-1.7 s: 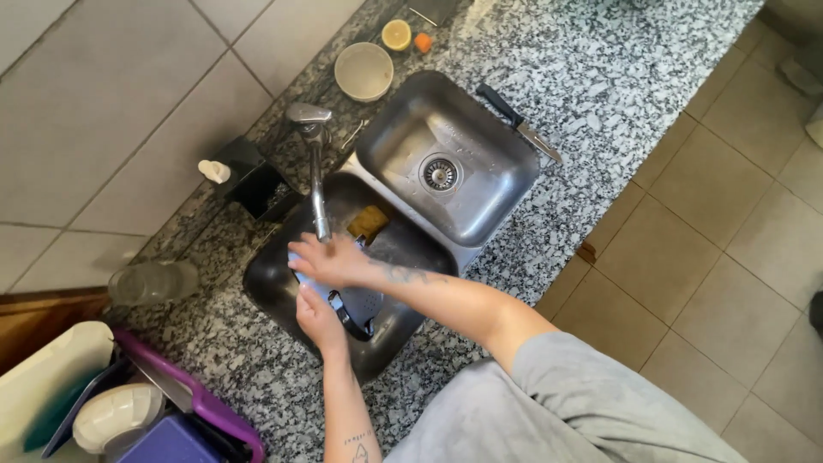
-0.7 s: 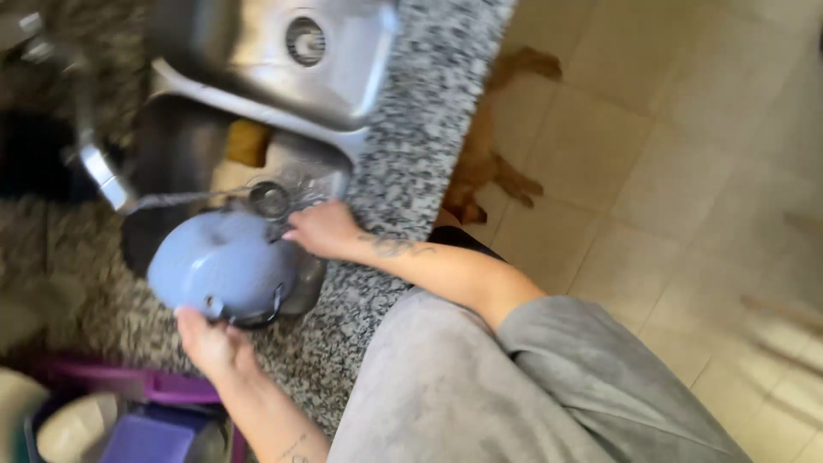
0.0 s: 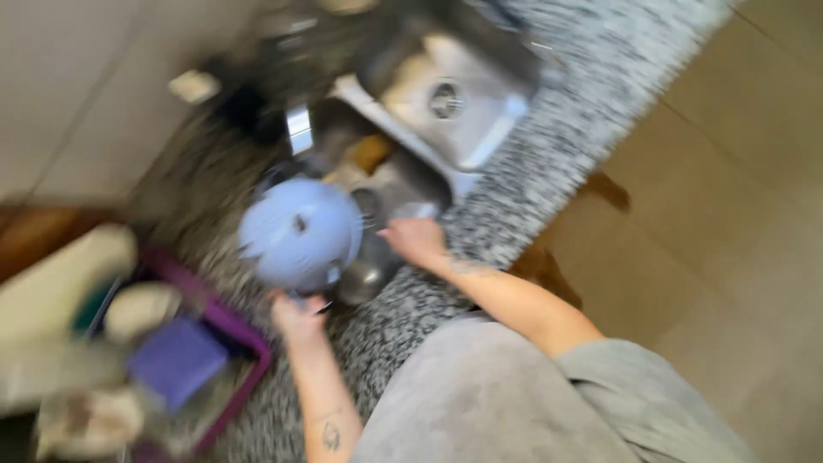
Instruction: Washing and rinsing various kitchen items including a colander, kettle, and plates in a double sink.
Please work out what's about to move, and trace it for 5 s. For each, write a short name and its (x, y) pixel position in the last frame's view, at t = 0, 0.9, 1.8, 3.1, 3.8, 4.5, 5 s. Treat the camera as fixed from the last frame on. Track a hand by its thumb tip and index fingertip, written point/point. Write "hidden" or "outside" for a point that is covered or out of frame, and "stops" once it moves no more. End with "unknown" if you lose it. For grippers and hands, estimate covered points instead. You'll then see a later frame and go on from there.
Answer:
light blue colander: (301, 235) (266, 264) (259, 278) (227, 255) (293, 252) (245, 251) (250, 235)
clear glass jar: (167, 205) (167, 205) (167, 205) (167, 205) (195, 155) (224, 137) (224, 137)
left hand: (275, 281)/(294, 263) (230, 317)/(246, 296) (228, 326)/(242, 309) (141, 324)/(140, 308) (196, 159)/(161, 146) (162, 318)/(152, 313) (250, 290)/(215, 281)
right hand: (382, 233)/(396, 237) (289, 228)/(291, 224) (274, 235)/(273, 234) (272, 212)/(291, 219) (336, 213)/(359, 220) (255, 183)/(264, 197) (273, 178)/(273, 193)

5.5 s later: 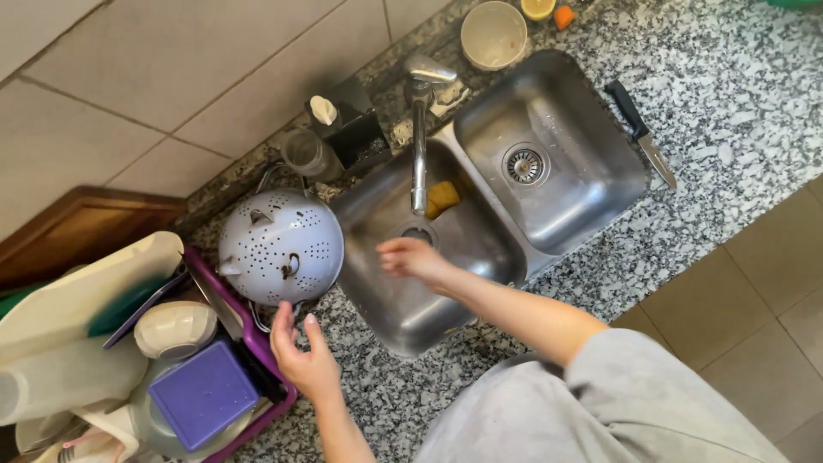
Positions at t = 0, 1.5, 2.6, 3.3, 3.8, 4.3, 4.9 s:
small translucent plastic bowl: (494, 35) (394, 231) (415, 229) (417, 232) (419, 234) (414, 227) (418, 226)
yellow sponge: (441, 197) (440, 214) hidden hidden hidden (447, 269) (447, 269)
left hand: (306, 320)/(283, 306) (351, 231)/(379, 224) (386, 214)/(413, 219) (405, 209)/(402, 200) (406, 211)/(413, 215) (401, 242)/(391, 223) (452, 260)/(412, 219)
right hand: (386, 257)/(378, 250) (435, 214)/(435, 204) (409, 217)/(404, 216) (397, 222)/(405, 217) (424, 196)/(420, 209) (416, 233)/(415, 230) (423, 224)/(420, 221)

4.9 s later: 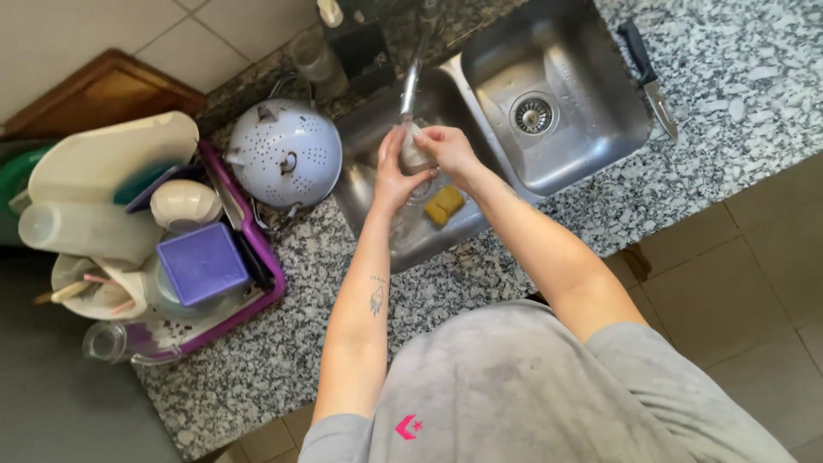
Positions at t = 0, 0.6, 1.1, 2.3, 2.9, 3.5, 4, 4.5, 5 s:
small translucent plastic bowl: (415, 148) (395, 140) (405, 149) (157, 189) (160, 190) (171, 196) (159, 196) (137, 213) (112, 232)
white ribbed bowl: (185, 206) (185, 206) (185, 206) (185, 206) (176, 194) (183, 199) (167, 197) (149, 212) (130, 229)
left hand: (437, 172)/(404, 127) (417, 159)/(380, 121) (372, 151)/(409, 148) (202, 191)/(125, 191) (190, 209)/(143, 183) (210, 206)/(167, 186) (173, 206)/(137, 177) (166, 204)/(131, 197) (147, 226)/(114, 212)
right hand: (415, 136)/(413, 135) (405, 143)/(399, 137) (422, 173)/(422, 174) (415, 195)/(411, 195) (421, 204)/(419, 202) (422, 218)/(421, 216) (448, 222)/(447, 219) (344, 218)/(341, 214) (181, 209)/(143, 199)

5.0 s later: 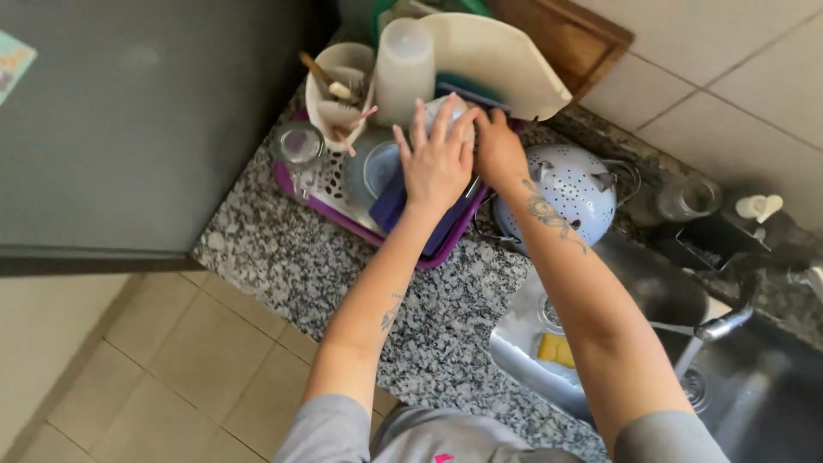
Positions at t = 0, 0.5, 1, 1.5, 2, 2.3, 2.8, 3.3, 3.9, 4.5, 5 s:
small translucent plastic bowl: (447, 116) (448, 115) (455, 122) (465, 130) (474, 138) (476, 142) hidden hidden hidden hidden hidden
clear drinking glass: (514, 137) (532, 142) (566, 165) (584, 245) (592, 258) (593, 265) (556, 315) (458, 318) (297, 255) (295, 233) (297, 238)
white ribbed bowl: (447, 122) (449, 121) (457, 128) (477, 151) (473, 145) stops
left hand: (467, 143)/(474, 111) (473, 130)/(478, 116) (495, 125)/(499, 118) (486, 168)/(482, 137) (503, 137)/(450, 100) (496, 134)/(462, 110) (538, 323)/(531, 280) (481, 350)/(441, 290) (324, 262)/(267, 252) (319, 237)/(257, 231) (274, 214)/(239, 198)
right hand: (473, 146)/(470, 109) (518, 154)/(545, 121) (550, 189)/(611, 169) (598, 268)/(587, 257) (601, 286)/(594, 269) (593, 297)/(578, 252) (540, 347)/(581, 310) (529, 392)/(565, 344) (546, 391)/(556, 371) (565, 389)/(564, 376) (567, 404)/(567, 390)

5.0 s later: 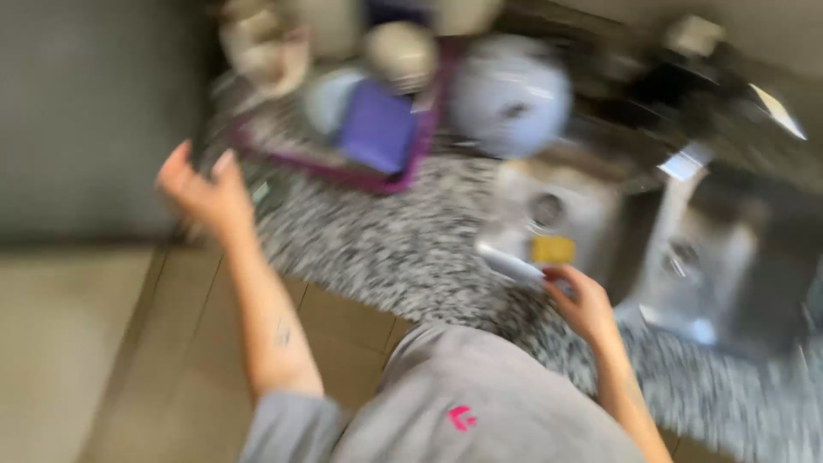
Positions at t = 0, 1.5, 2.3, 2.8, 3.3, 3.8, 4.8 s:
black-handled knife: (818, 318) (818, 318) (606, 199) (639, 201) (640, 205) (614, 194) hidden
left hand: (226, 162)/(186, 148) (543, 269)/(552, 257) (575, 221)/(579, 198) (591, 213)/(591, 208) (577, 223)/(580, 214) (590, 211)/(602, 188) outside
right hand: (544, 284)/(544, 273) (689, 288)/(697, 278) (595, 204)/(609, 203) (655, 195)/(666, 188) (672, 194)/(680, 186) (612, 195)/(621, 191) (580, 257)/(586, 246)

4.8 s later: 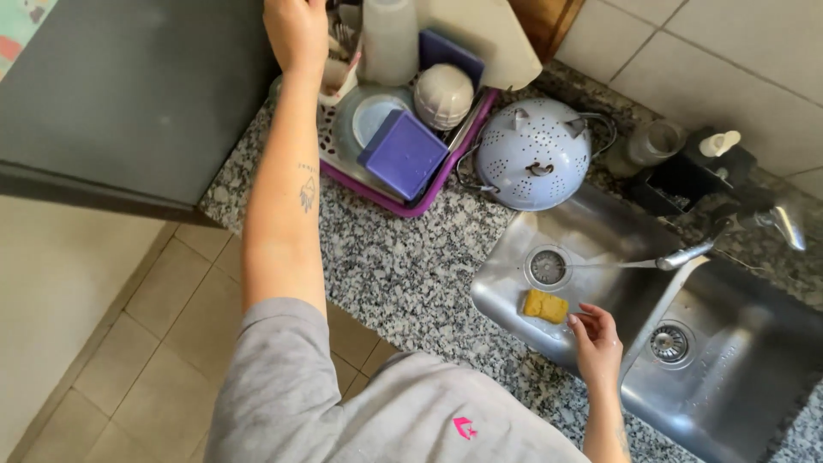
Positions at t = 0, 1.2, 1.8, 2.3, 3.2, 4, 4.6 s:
left hand: outside (527, 319)/(526, 316) (531, 330)/(529, 327) (532, 325)/(527, 322) (529, 321)/(521, 319) (528, 319)/(523, 317) (522, 302)/(521, 301)
right hand: (573, 317)/(581, 307) (556, 335)/(558, 333) (575, 353)/(570, 354) (589, 352)/(578, 357) (589, 344)/(576, 363) (585, 340)/(576, 358) (565, 328)/(567, 332)

